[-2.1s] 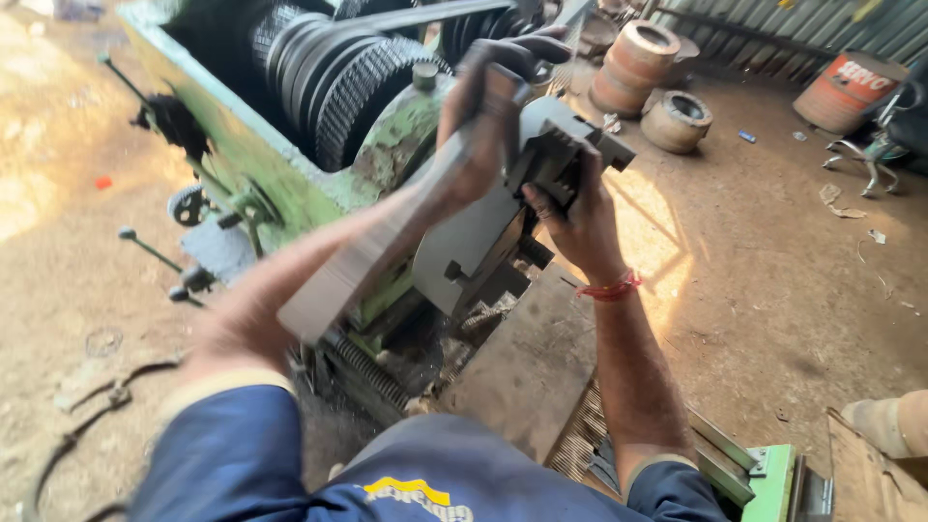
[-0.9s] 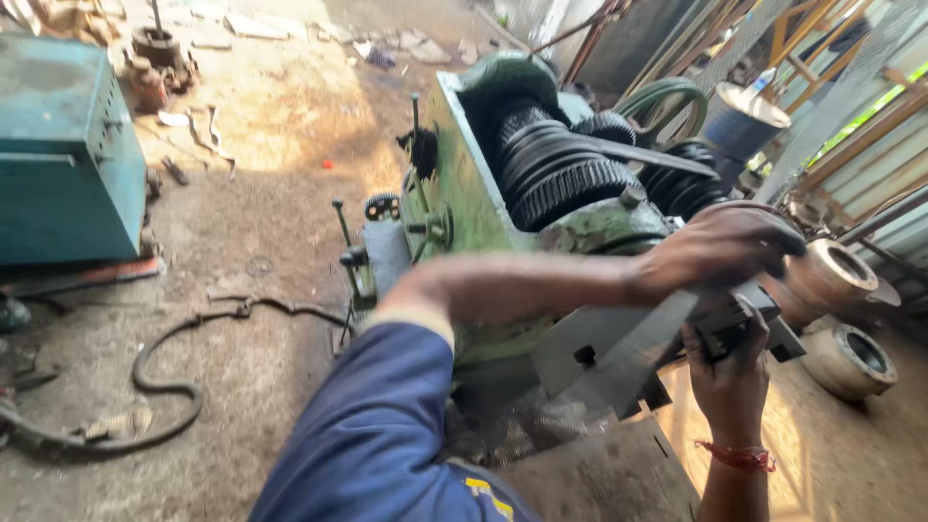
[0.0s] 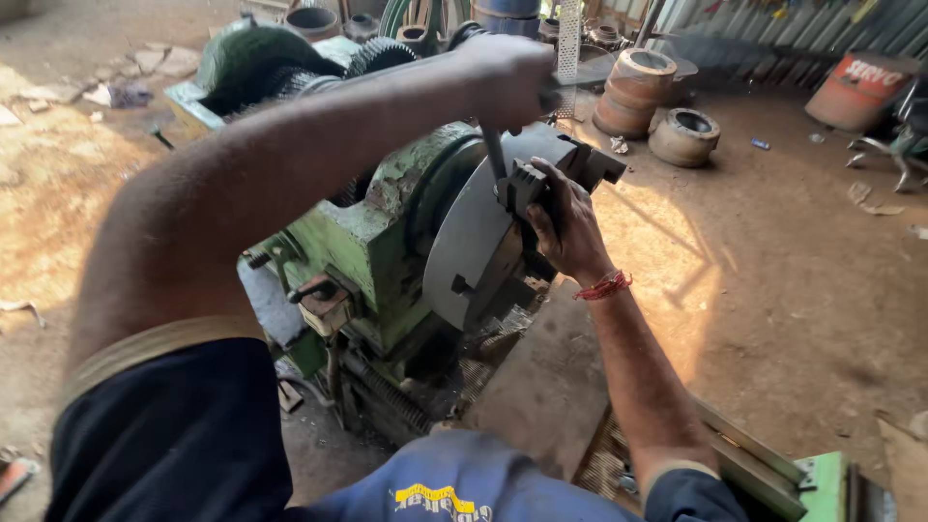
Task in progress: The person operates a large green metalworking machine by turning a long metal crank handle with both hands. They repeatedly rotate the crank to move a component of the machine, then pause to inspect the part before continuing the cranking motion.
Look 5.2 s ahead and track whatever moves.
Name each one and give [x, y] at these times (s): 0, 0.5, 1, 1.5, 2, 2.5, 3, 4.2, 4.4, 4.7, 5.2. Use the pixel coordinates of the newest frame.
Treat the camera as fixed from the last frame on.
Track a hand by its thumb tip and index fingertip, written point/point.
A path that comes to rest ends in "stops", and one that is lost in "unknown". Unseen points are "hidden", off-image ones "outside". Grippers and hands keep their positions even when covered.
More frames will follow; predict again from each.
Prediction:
long T-handle steel chuck key: [486, 94] [480, 111] [487, 116] [487, 107] [496, 99] [496, 102] [487, 105] [490, 115] [487, 113] [494, 105] [496, 118]
left hand: [521, 70]/[506, 97] [563, 78]/[538, 100] [533, 64]/[529, 90] [535, 58]/[543, 84] [551, 99]/[532, 115] [514, 44]/[529, 77] [454, 50]/[479, 62] [553, 89]/[531, 114] [513, 93]/[515, 124] [565, 81]/[543, 98] [556, 115]/[534, 126]
right hand: [529, 202]/[539, 152] [529, 205]/[539, 156] [531, 208]/[541, 165] [534, 207]/[540, 164] [540, 204]/[543, 166] [535, 202]/[536, 168] [546, 201]/[547, 166] [554, 208]/[564, 168] stops

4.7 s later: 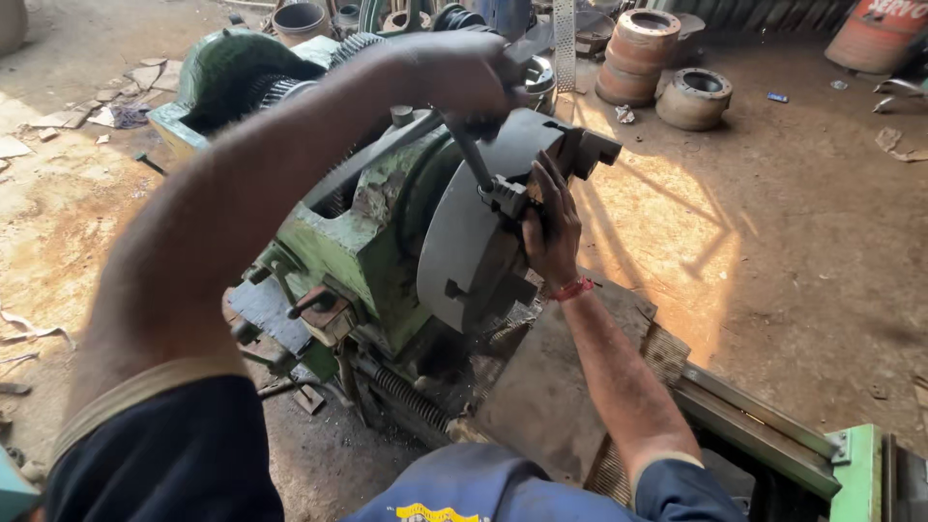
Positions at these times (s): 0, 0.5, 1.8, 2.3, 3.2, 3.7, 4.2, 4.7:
left hand: [518, 75]/[498, 96] [513, 114]/[492, 128] unknown
right hand: [528, 206]/[537, 161] [530, 207]/[534, 166] [511, 414]/[510, 353] [394, 505]/[364, 466] [349, 466]/[320, 486] [325, 485]/[323, 480] [333, 490]/[323, 474] [333, 500]/[327, 449]

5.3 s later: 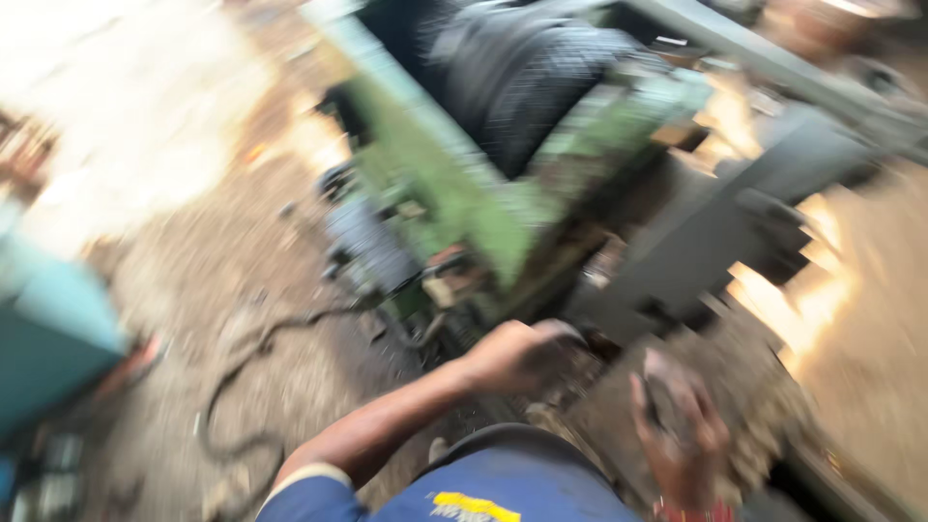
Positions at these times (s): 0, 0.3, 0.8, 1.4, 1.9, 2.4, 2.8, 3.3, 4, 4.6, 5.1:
long T-handle steel chuck key: [754, 58] [625, 100] [685, 142] [619, 81] [653, 71] [675, 87] [590, 51] [625, 54] [719, 132] [638, 115] [616, 92]
left hand: [567, 363]/[573, 343] [771, 163]/[823, 122] outside/[883, 297] [852, 109]/[857, 17] [735, 126]/[762, 81] [823, 311]/[806, 290] outside/[681, 1] [733, 121]/[641, 129] [834, 399]/[778, 369] [868, 265]/[826, 208] [867, 150]/[755, 131]
right hand: [633, 382]/[654, 366] [621, 305]/[659, 284] [610, 297]/[624, 267] [614, 291]/[627, 263] [619, 320]/[637, 292] [613, 452]/[613, 422] [625, 477]/[623, 450] [611, 487]/[608, 462] [588, 484]/[581, 461] [592, 483]/[586, 461] [585, 483]/[577, 460]

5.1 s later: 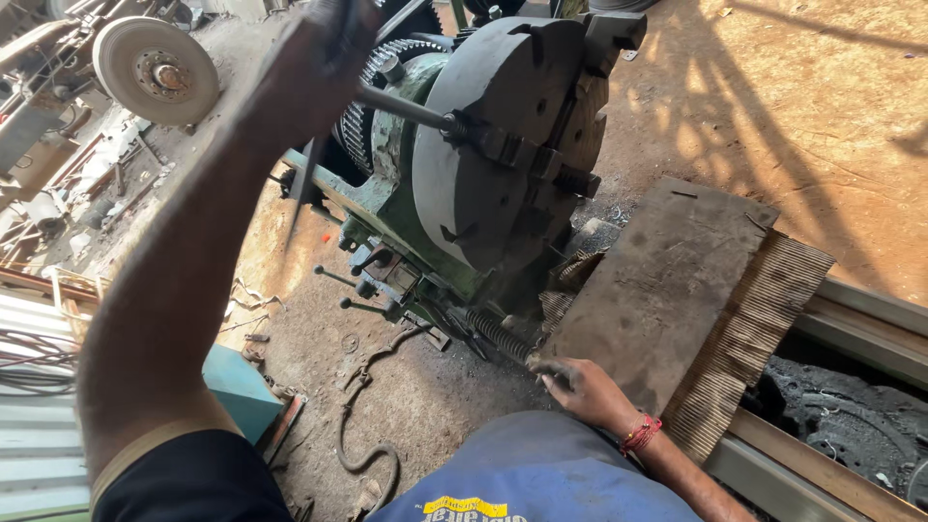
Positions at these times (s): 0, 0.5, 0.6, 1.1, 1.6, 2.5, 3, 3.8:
long T-handle steel chuck key: [336, 87] [363, 41] [360, 26] [363, 33] [384, 55] [374, 149] [377, 303] [412, 335]
round grey lathe chuck with jaws: [508, 145] [508, 145] [508, 145] [508, 145] [508, 145] [497, 155] [512, 164] [496, 169]
left hand: [358, 24]/[353, 56] [370, 51]/[374, 37] [378, 5]/[377, 7] outside/[391, 5] [409, 7]/[420, 25] [385, 141]/[365, 103] [349, 303]/[376, 288] [423, 334]/[419, 314]
right hand: [545, 379]/[533, 364] [544, 369]/[536, 358] [545, 365]/[536, 356] [551, 329]/[542, 322] [564, 258]/[554, 248] [571, 150]/[565, 133] [558, 167]/[559, 153] [537, 195]/[539, 181]

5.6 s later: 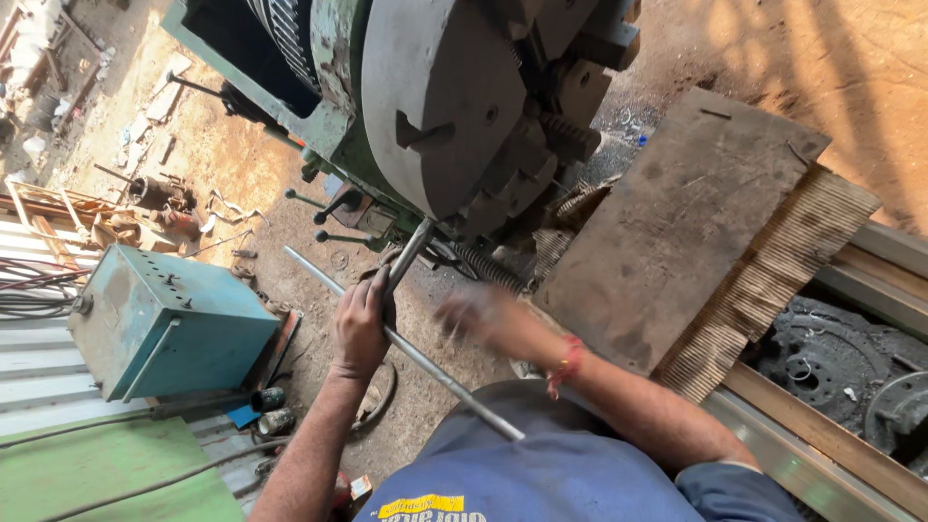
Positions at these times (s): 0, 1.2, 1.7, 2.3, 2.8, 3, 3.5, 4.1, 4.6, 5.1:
long T-handle steel chuck key: [380, 316] [371, 312] [375, 304] [329, 329] outside outside outside outside outside outside
round grey lathe chuck with jaws: [478, 101] [478, 101] [478, 101] [451, 33] [448, 22] [454, 20] [448, 29] [480, 9] [517, 51] [517, 51]
left hand: [389, 293]/[381, 268] [382, 297]/[371, 289] [399, 297]/[389, 305] [355, 313]/[350, 302] outside outside outside outside outside [215, 122]/[209, 99]
right hand: [468, 312]/[450, 306] [410, 365]/[410, 364] [460, 267]/[451, 264] [502, 111]/[506, 68] [504, 101]/[510, 74] [512, 89]/[513, 67] [503, 87]/[512, 67] [525, 81]/[527, 62] [510, 52]/outside [444, 10]/outside

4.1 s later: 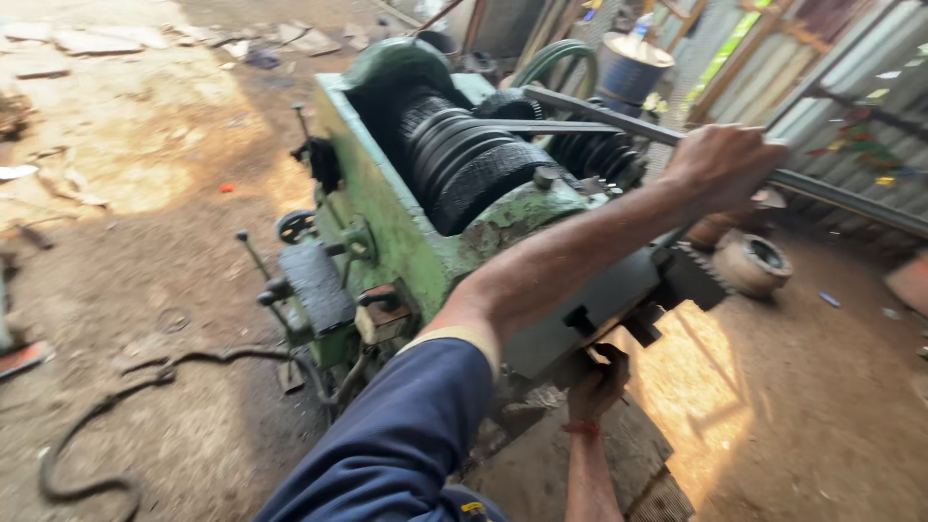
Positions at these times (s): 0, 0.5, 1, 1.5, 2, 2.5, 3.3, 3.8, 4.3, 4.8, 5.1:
long T-handle steel chuck key: [718, 162] [682, 230] [698, 226] [683, 198] [687, 210] [694, 209] [716, 207] [742, 229] [697, 227] [707, 218] [708, 236]
round grey lathe chuck with jaws: [594, 304] [596, 338] stops
left hand: [753, 180]/[756, 161] [696, 257]/[711, 214] [515, 290]/[521, 275] [660, 168]/[617, 163] [676, 196]/[653, 193] [688, 207]/[679, 208] [789, 264]/[778, 244] [783, 288]/[755, 268] [575, 232]/[571, 214] [802, 266]/[770, 246] [675, 251]/[636, 221]
right hand: [605, 365]/[598, 348] [632, 355]/[698, 328] [628, 317]/[643, 302] [649, 317]/[674, 296] [648, 327]/[687, 298] [661, 324]/[724, 293] [653, 317]/[694, 293] [661, 322]/[696, 295] [653, 318]/[693, 289] [651, 315]/[679, 293] [663, 315]/[693, 293]

